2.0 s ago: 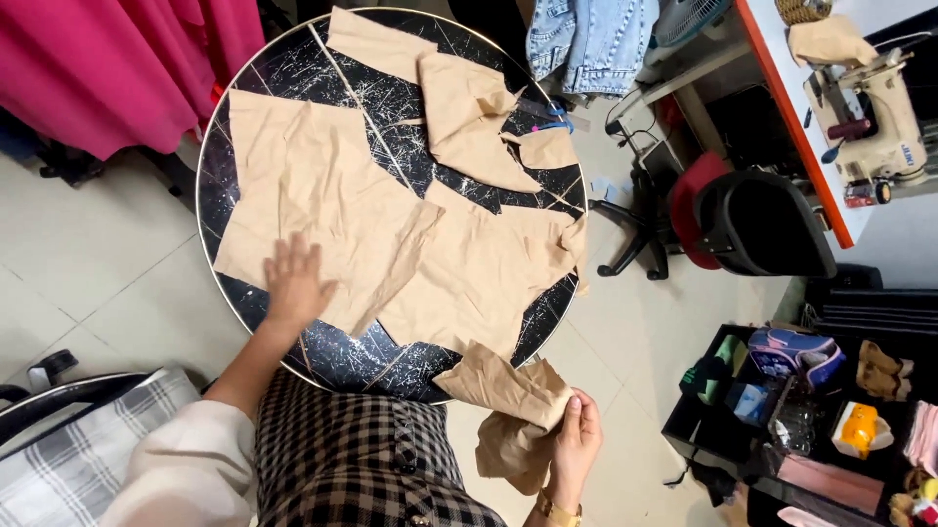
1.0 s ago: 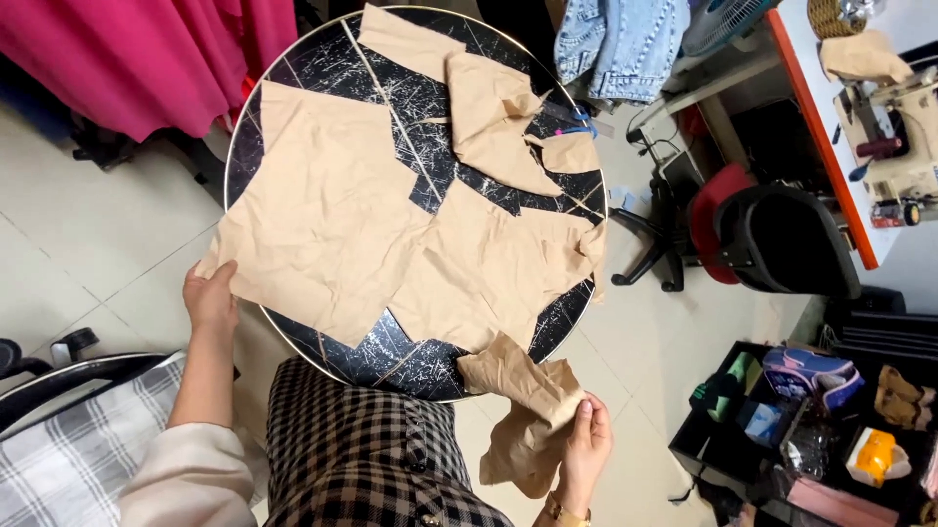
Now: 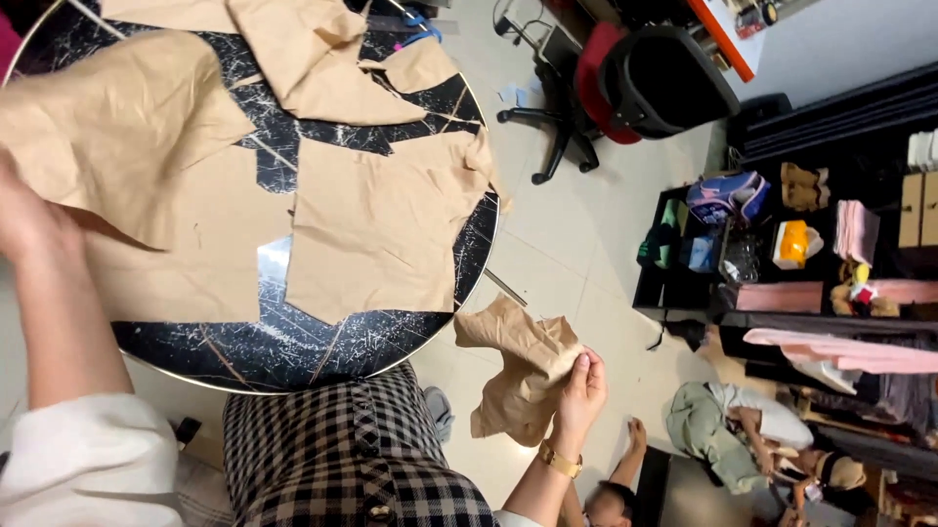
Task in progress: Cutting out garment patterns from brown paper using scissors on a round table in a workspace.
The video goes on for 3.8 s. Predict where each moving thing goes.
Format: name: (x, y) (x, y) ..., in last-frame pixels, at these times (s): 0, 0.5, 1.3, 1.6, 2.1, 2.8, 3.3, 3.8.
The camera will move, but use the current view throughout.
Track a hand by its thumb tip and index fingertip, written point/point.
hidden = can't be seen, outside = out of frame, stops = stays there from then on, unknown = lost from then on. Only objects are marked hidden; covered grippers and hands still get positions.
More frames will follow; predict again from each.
crumpled tan fabric offcuts: (523, 366) (527, 357) (539, 295) (394, 228) (342, 232) (340, 237) (533, 277) (557, 280)
large tan fabric bodice panel: (125, 132) (151, 142) stops
left hand: (7, 156)/(21, 131) (312, 283)/(277, 270) (307, 310)/(287, 306) (307, 291)/(301, 294) (302, 293)/(300, 303) (332, 318)/(324, 305) (303, 296)/(305, 291) (361, 278)/(369, 278)
right hand: (585, 358)/(577, 351) (591, 349)/(584, 339) (579, 292)/(571, 282) (354, 307)/(350, 294) (359, 322)/(358, 285) (388, 280)/(395, 279) (612, 295)/(634, 287) (532, 304)/(545, 280)

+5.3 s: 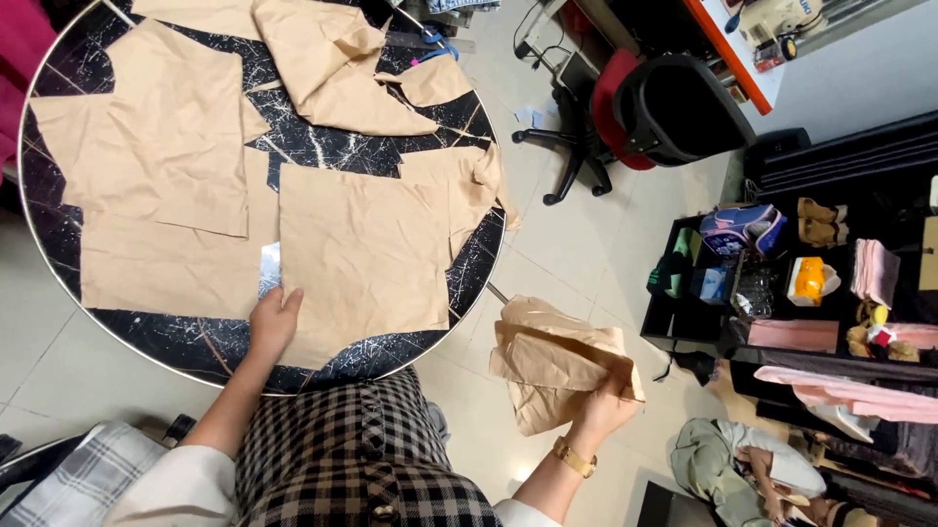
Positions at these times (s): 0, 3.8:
crumpled tan fabric offcuts: (557, 363) (722, 176)
large tan fabric bodice panel: (164, 132) (575, 64)
left hand: (298, 289)/(288, 311) (520, 92)/(515, 89)
right hand: (618, 375)/(609, 384) (770, 184)/(763, 183)

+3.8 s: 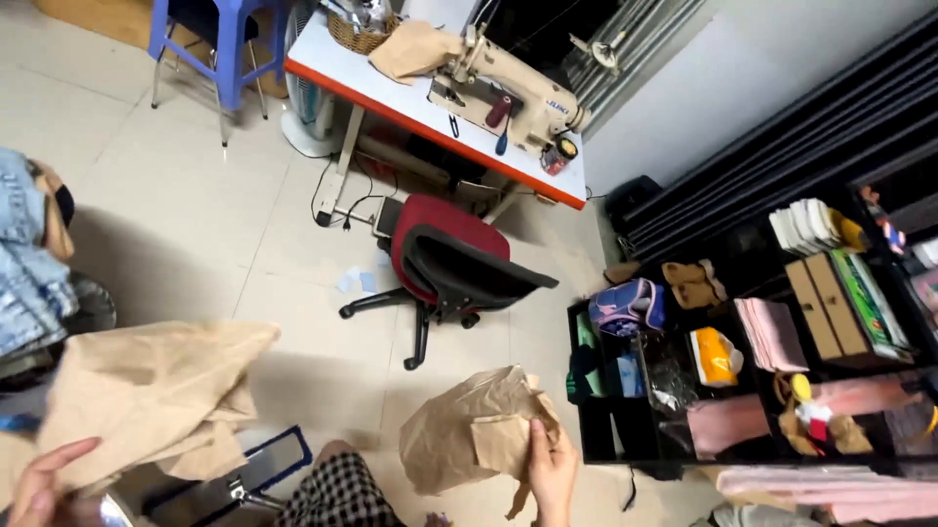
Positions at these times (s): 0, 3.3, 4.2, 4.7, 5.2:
crumpled tan fabric offcuts: (472, 432) (348, 95) (501, 244) (578, 344) (641, 290)
large tan fabric bodice panel: (154, 392) (415, 4) hidden hidden hidden
red and black office chair: (451, 261) (451, 261) (455, 242) (431, 267) (431, 267)
left hand: (53, 487)/(93, 445) (337, 89)/(338, 89) (497, 189)/(518, 185) (577, 342)/(599, 336) (639, 295)/(631, 291)
right hand: (537, 423)/(533, 417) (400, 54)/(402, 62) (519, 264)/(507, 269) (585, 348)/(574, 349) (654, 290)/(659, 294)

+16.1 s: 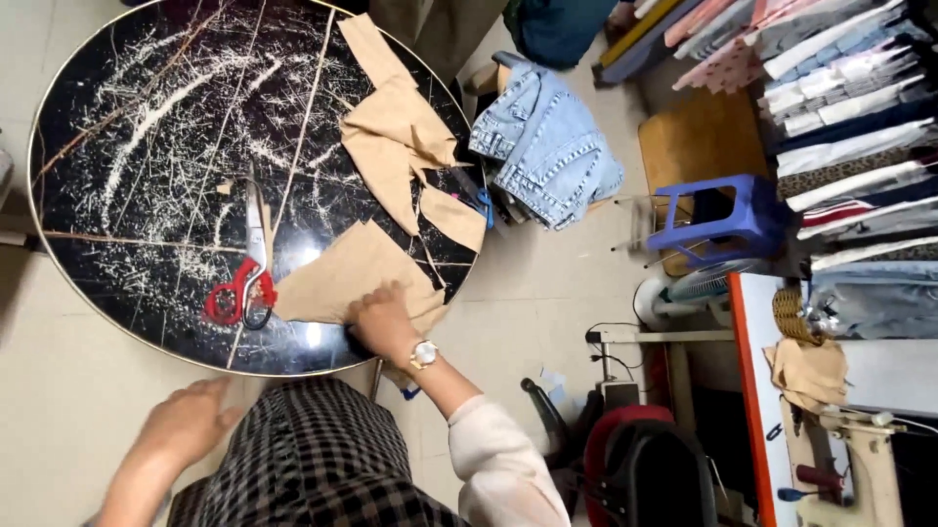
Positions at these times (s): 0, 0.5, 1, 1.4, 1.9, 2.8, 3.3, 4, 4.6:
angular tan fabric piece: (349, 275) (352, 279) (345, 206) (247, 111) (251, 75) (241, 239) (215, 231) (158, 195) (158, 195)
narrow tan fabric scrap: (425, 315) (425, 315) (425, 315) (425, 315) (425, 315) (425, 315) (401, 323) (331, 296) (391, 216)
left hand: (238, 407)/(226, 375) (313, 296)/(308, 270) (315, 196)/(314, 193) (235, 39)/(248, 26) outside/(189, 3) (198, 270)/(195, 271) (169, 261)/(162, 267) (326, 240)/(336, 243) (334, 192)/(363, 190)
right hand: (354, 329)/(359, 312) (383, 317)/(404, 288) (395, 249)/(400, 243) (342, 178)/(364, 140) (339, 58)/(359, 74) (292, 296)/(320, 273) (431, 317)/(420, 332) (369, 266)/(371, 262) (360, 237)/(389, 209)

